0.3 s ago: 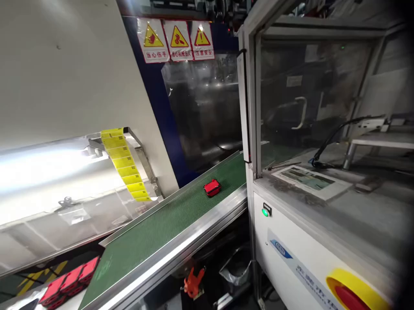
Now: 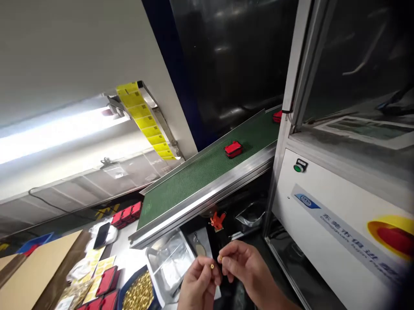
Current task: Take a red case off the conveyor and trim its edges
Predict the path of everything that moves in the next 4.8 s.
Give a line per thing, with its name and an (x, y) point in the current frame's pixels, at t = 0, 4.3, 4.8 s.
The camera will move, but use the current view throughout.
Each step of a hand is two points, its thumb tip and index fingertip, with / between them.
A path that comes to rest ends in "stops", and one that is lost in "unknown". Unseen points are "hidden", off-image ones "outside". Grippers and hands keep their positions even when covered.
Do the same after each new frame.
left hand: (209, 263)/(213, 268) (303, 185)/(299, 169) (236, 154)/(235, 154)

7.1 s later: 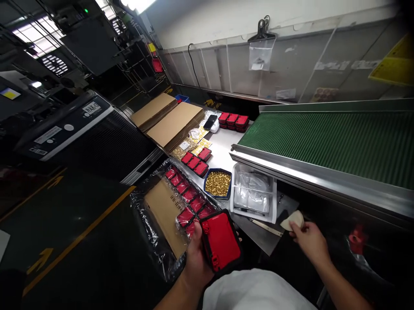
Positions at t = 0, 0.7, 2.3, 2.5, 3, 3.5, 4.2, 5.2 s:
red case with black trim: (221, 241) (221, 229) (226, 244) (229, 243) (232, 251) (229, 264) (237, 262) (221, 257)
flat beige scraper: (292, 220) (245, 228) (283, 216) stops
left hand: (197, 220)/(226, 219) (204, 213)/(221, 219) (213, 231)/(228, 220) (238, 274)/(235, 222) (244, 305)/(239, 227) outside/(233, 234) (254, 297)/(232, 229) (233, 278)/(223, 227)
right hand: (289, 220)/(293, 224) (236, 243)/(233, 236) (287, 215)/(288, 221) (265, 243)/(258, 227) (245, 262)/(246, 233) (272, 220)/(264, 227) unknown

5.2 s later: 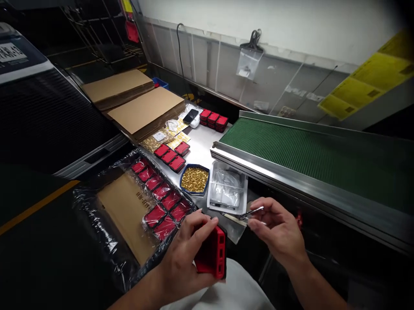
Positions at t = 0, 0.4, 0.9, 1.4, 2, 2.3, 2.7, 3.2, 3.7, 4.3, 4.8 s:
red case with black trim: (213, 253) (215, 270) (218, 279) (220, 287) (209, 278) (194, 274) (194, 276) (191, 272) (193, 274) (196, 278) (199, 281)
metal nail clipper: (251, 213) (246, 245) (247, 252) (253, 257) (262, 198) (291, 183) (277, 186) (212, 228) (190, 256) (190, 259) (194, 259)
left hand: (220, 272)/(216, 221) (210, 286)/(225, 236) (213, 299)/(227, 247) (222, 301)/(228, 251) (202, 282)/(211, 242) (187, 239)/(191, 248) (187, 238)/(193, 247) (182, 236)/(199, 239) (171, 232)/(198, 230) (172, 234)/(200, 230) (173, 234)/(202, 230)
right hand: (248, 222)/(252, 209) (251, 259)/(251, 237) (252, 263)/(250, 246) (258, 266)/(256, 250) (261, 201)/(264, 189) (286, 182)/(295, 181) (268, 188)/(276, 186) (213, 233)/(214, 230) (193, 263)/(194, 260) (193, 268)/(193, 263) (198, 265)/(201, 266)

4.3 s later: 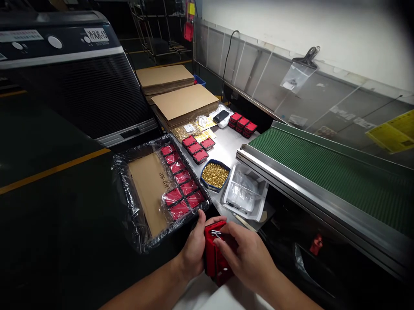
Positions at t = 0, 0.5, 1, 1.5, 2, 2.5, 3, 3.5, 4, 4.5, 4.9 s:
red case with black trim: (218, 252) (221, 256) (227, 263) (230, 263) (228, 244) (241, 239) (242, 240) (243, 240) (236, 228) (248, 232) (245, 251)
metal nail clipper: (217, 234) (222, 235) (221, 234) (229, 231) (245, 252) (249, 212) (248, 212) (245, 212) (257, 212) (270, 211) (262, 217)
left hand: (201, 210)/(223, 216) (203, 210)/(225, 216) (208, 210)/(233, 219) (211, 209)/(237, 227) (209, 207)/(230, 217) (232, 236)/(234, 216) (255, 259)/(242, 225) (247, 249)/(242, 228) (237, 243)/(227, 221) (244, 248)/(237, 229) (239, 236)/(241, 223)
right hand: (220, 242)/(219, 239) (226, 240)/(226, 243) (229, 240)/(221, 231) (235, 236)/(230, 230) (254, 259)/(245, 244) (256, 207)/(248, 215) (254, 207)/(246, 214) (250, 206)/(244, 218) unknown

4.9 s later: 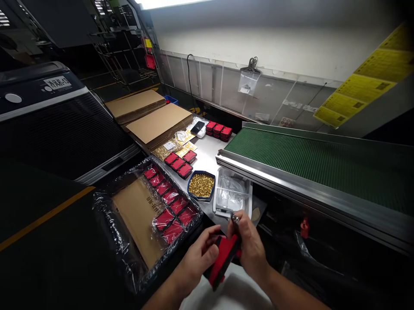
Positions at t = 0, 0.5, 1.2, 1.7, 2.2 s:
red case with black trim: (224, 259) (195, 260) (174, 267) (162, 278) (173, 270)
metal nail clipper: (235, 220) (240, 234) hidden hidden hidden
left hand: (215, 246)/(221, 231) (196, 262)/(189, 235) (163, 247)/(174, 245) (154, 268)/(158, 257) (169, 246)/(172, 249)
right hand: (242, 220)/(232, 230) (240, 236)/(241, 233) (224, 212)/(224, 214) (223, 199)/(225, 202) (223, 193)/(224, 198)

